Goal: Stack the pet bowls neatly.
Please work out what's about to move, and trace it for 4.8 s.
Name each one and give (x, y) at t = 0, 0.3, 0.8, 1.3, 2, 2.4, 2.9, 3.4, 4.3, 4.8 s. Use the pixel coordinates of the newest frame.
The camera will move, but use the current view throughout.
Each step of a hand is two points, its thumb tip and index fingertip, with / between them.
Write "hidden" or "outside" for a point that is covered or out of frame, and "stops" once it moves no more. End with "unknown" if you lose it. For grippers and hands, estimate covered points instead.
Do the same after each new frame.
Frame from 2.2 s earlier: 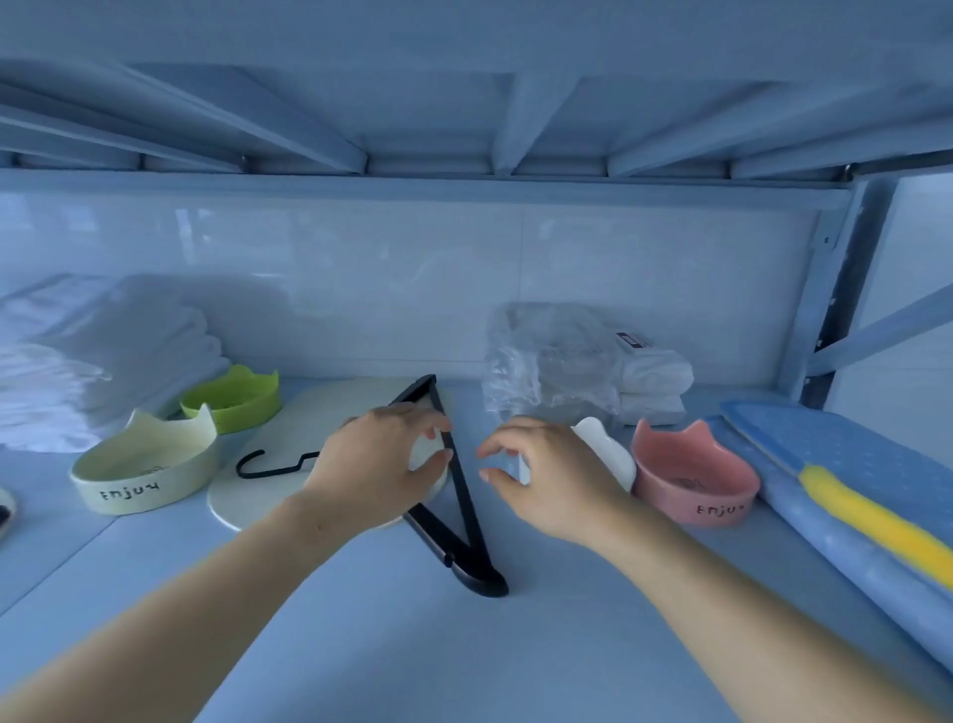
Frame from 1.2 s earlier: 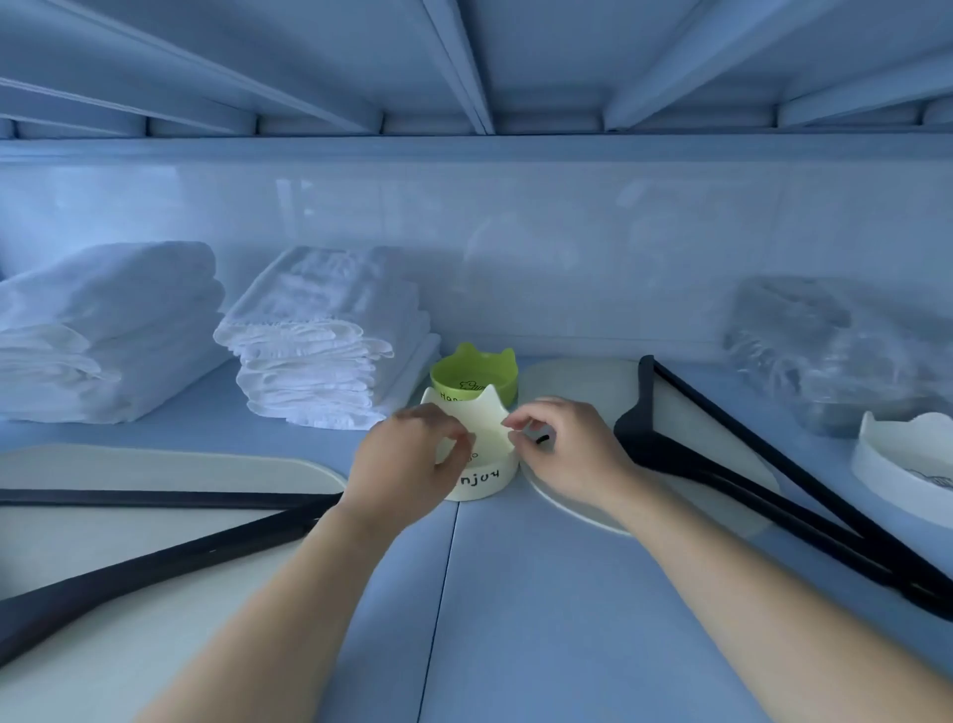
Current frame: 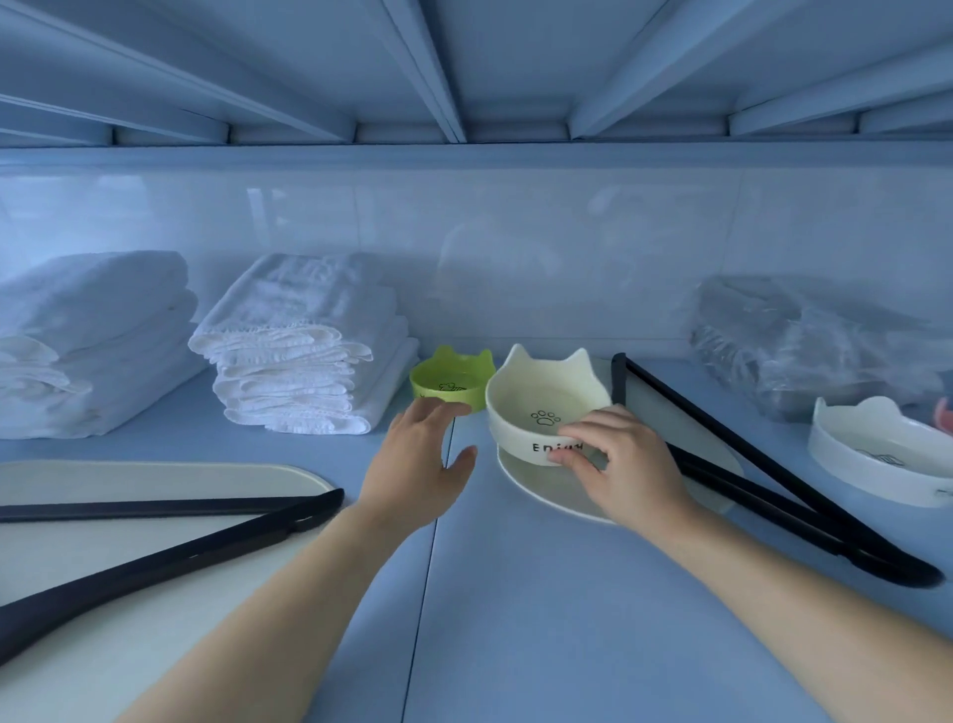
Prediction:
cream cat-ear pet bowl: (545, 407) (568, 410) (564, 418) (557, 421) (624, 382) (898, 383) outside outside outside outside
green cat-ear pet bowl: (453, 377) (454, 378) (447, 394) (446, 403) (482, 381) (696, 376) (922, 411) (885, 416) (889, 420) (897, 421)
left hand: (472, 440)/(472, 400) (470, 417)/(473, 384) (469, 427)/(478, 393) (476, 431)/(466, 423) (515, 431)/(517, 408) (781, 409)/(785, 375) outside outside (941, 498)/outside outside
right hand: (553, 452)/(560, 442) (569, 455)/(577, 446) (568, 453)/(571, 446) (548, 481)/(559, 461) (614, 430)/(617, 407) (891, 440)/(889, 407) outside outside outside outside

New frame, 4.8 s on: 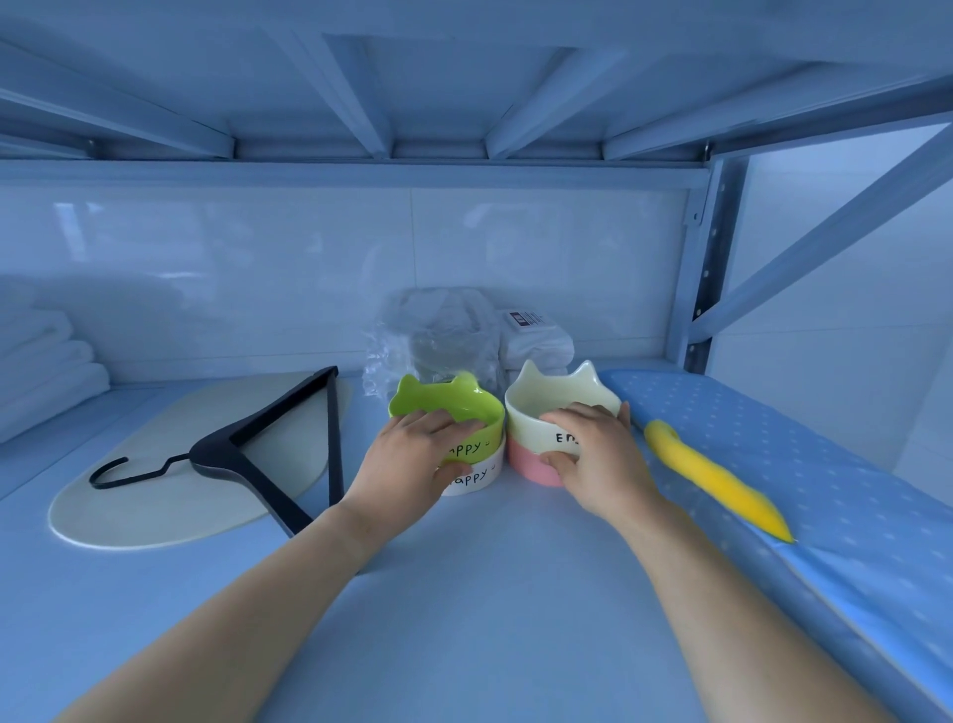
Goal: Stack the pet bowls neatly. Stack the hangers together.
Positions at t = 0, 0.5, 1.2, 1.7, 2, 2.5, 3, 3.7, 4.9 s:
left hand: (465, 473)/(475, 429) (463, 455)/(473, 420) (465, 464)/(478, 419) (461, 491)/(473, 436) (461, 489)/(471, 435) (462, 499)/(477, 444) (461, 457)/(476, 424) (367, 453)/(373, 414) outside
right hand: (543, 448)/(539, 416) (543, 443)/(544, 419) (547, 455)/(547, 421) (544, 454)/(539, 419) (545, 460)/(538, 420) (557, 464)/(544, 431) (544, 451)/(541, 416) (396, 461)/(388, 422) outside

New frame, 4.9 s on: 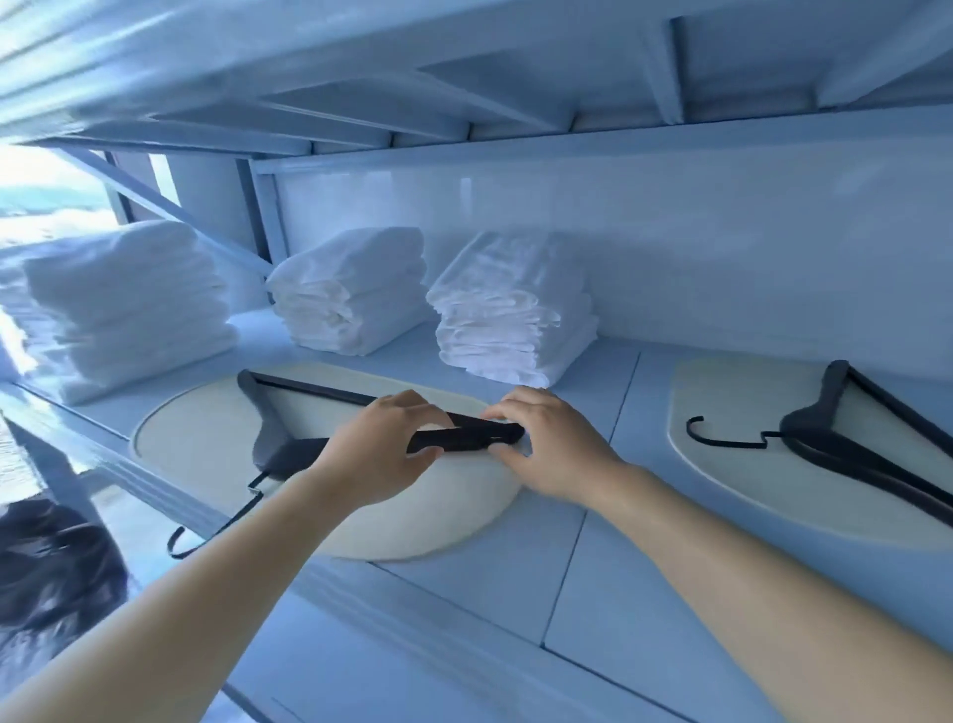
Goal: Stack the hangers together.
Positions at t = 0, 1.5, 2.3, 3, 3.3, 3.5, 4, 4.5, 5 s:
black clothes hanger: (317, 432) (744, 342) (942, 410) (916, 446) (942, 455) (948, 455) outside (952, 451) (925, 451)
left hand: (441, 440)/(455, 419) (772, 414)/(812, 403) (917, 450)/outside (940, 525)/outside outside (951, 532)/outside (938, 521)/outside (928, 524)/outside (944, 537)/outside
right hand: (492, 441)/(480, 413) (938, 495)/(926, 448) outside outside outside outside outside outside outside

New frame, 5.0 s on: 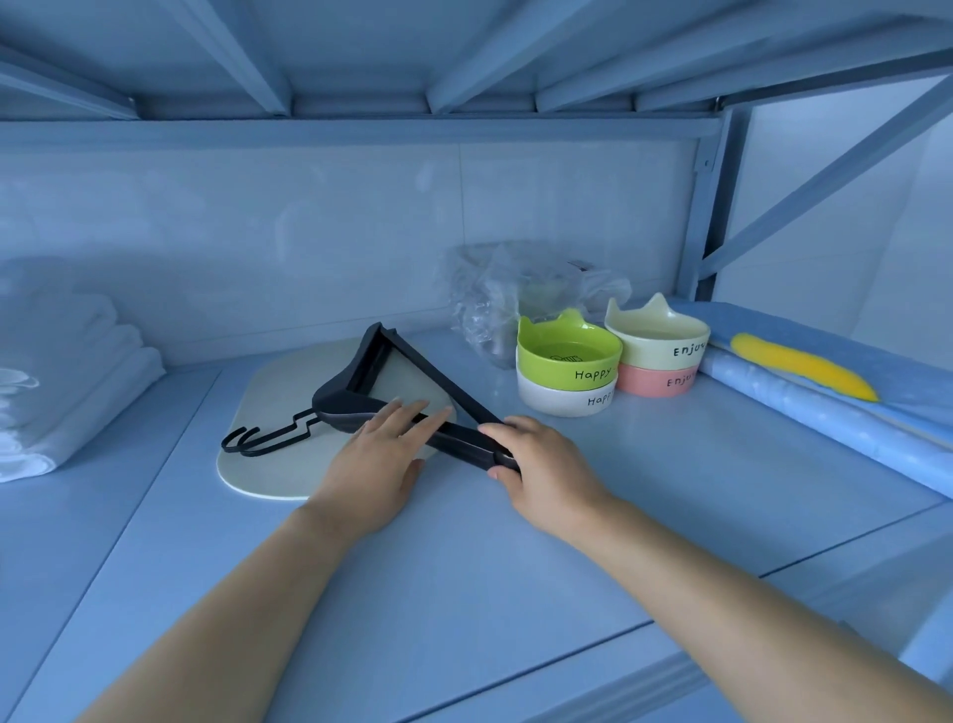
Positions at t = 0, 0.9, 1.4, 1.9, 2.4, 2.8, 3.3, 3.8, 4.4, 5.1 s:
black clothes hanger: (387, 410) (374, 451) (386, 466) (368, 473) (447, 441) (591, 393) (916, 366) outside outside outside
black clothes hanger: (384, 397) (380, 430) (398, 443) (382, 450) (458, 416) (577, 365) (834, 337) outside (941, 349) outside
left hand: (416, 453)/(443, 401) (449, 512)/(458, 494) (419, 504)/(432, 484) (393, 507)/(393, 494) (483, 483)/(483, 472) (634, 457)/(622, 438) (943, 443)/(919, 417) outside outside/(949, 385) outside
right hand: (490, 460)/(475, 420) (478, 516)/(498, 520) (506, 560)/(504, 535) (445, 548)/(456, 523) (558, 577)/(570, 545) (759, 568)/(758, 521) outside outside outside outside

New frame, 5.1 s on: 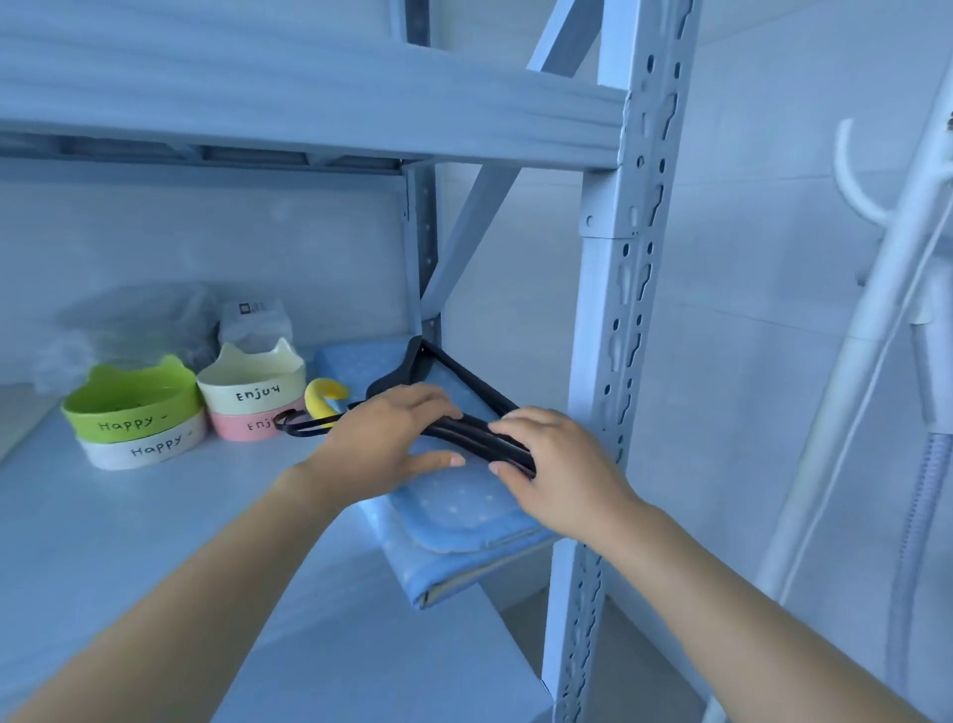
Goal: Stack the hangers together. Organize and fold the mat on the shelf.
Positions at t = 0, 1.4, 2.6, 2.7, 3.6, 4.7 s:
black clothes hanger: (424, 411) hidden hidden hidden outside hidden
black clothes hanger: (424, 398) hidden hidden hidden outside hidden
small pale oval mat: (18, 417) (18, 417) (12, 466) (20, 465) outside outside
right hand: (490, 454)/(484, 419) outside outside outside outside unknown

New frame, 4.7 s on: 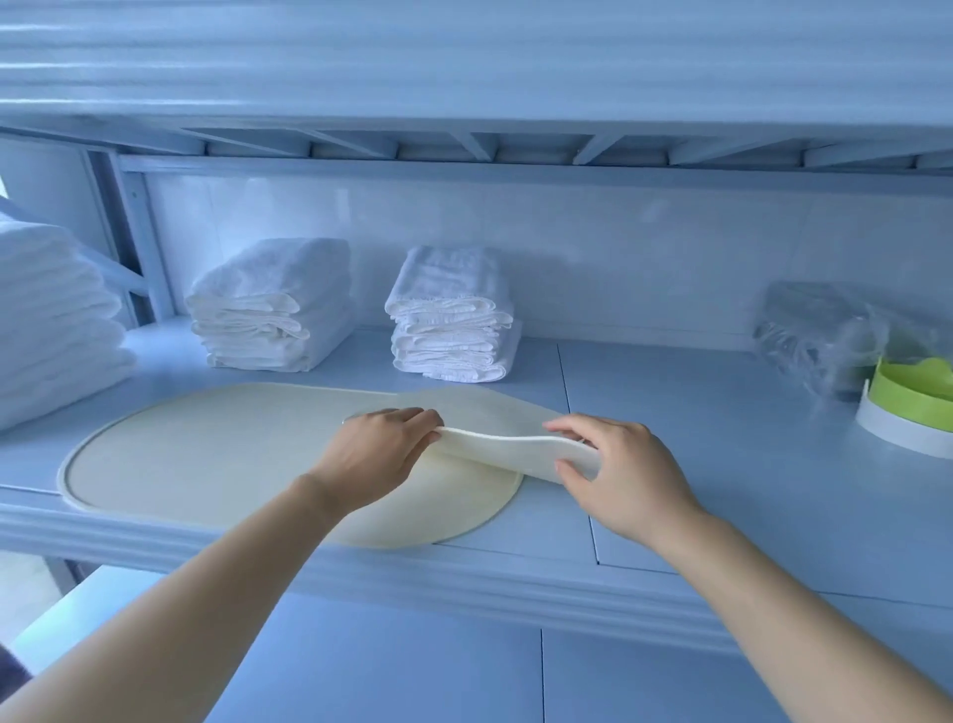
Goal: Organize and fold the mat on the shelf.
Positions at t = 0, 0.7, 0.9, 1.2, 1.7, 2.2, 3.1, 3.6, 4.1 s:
small pale oval mat: (484, 429) (513, 508) (513, 508) (513, 508) (508, 506) (460, 490) (321, 474) (335, 479) (445, 474)
large pale oval mat: (283, 459) (283, 459) (283, 459) (283, 459) (283, 459) (283, 459) (283, 459) (283, 459) (395, 472)
left hand: (437, 428)/(434, 431) (489, 470)/(494, 478) (479, 458)/(484, 458) (483, 424)/(485, 425) (489, 406)/(499, 391) (401, 370)/(431, 364) (327, 394)/(340, 386) (388, 384)/(383, 383) (490, 378)/(481, 383)
right hand: (560, 458)/(541, 428) (549, 481)/(552, 505) (536, 480)/(532, 477) (517, 446)/(518, 434) (540, 426)/(548, 402) (520, 383)/(521, 389) (390, 408)/(407, 389) (454, 412)/(482, 401) (591, 415)/(595, 410)

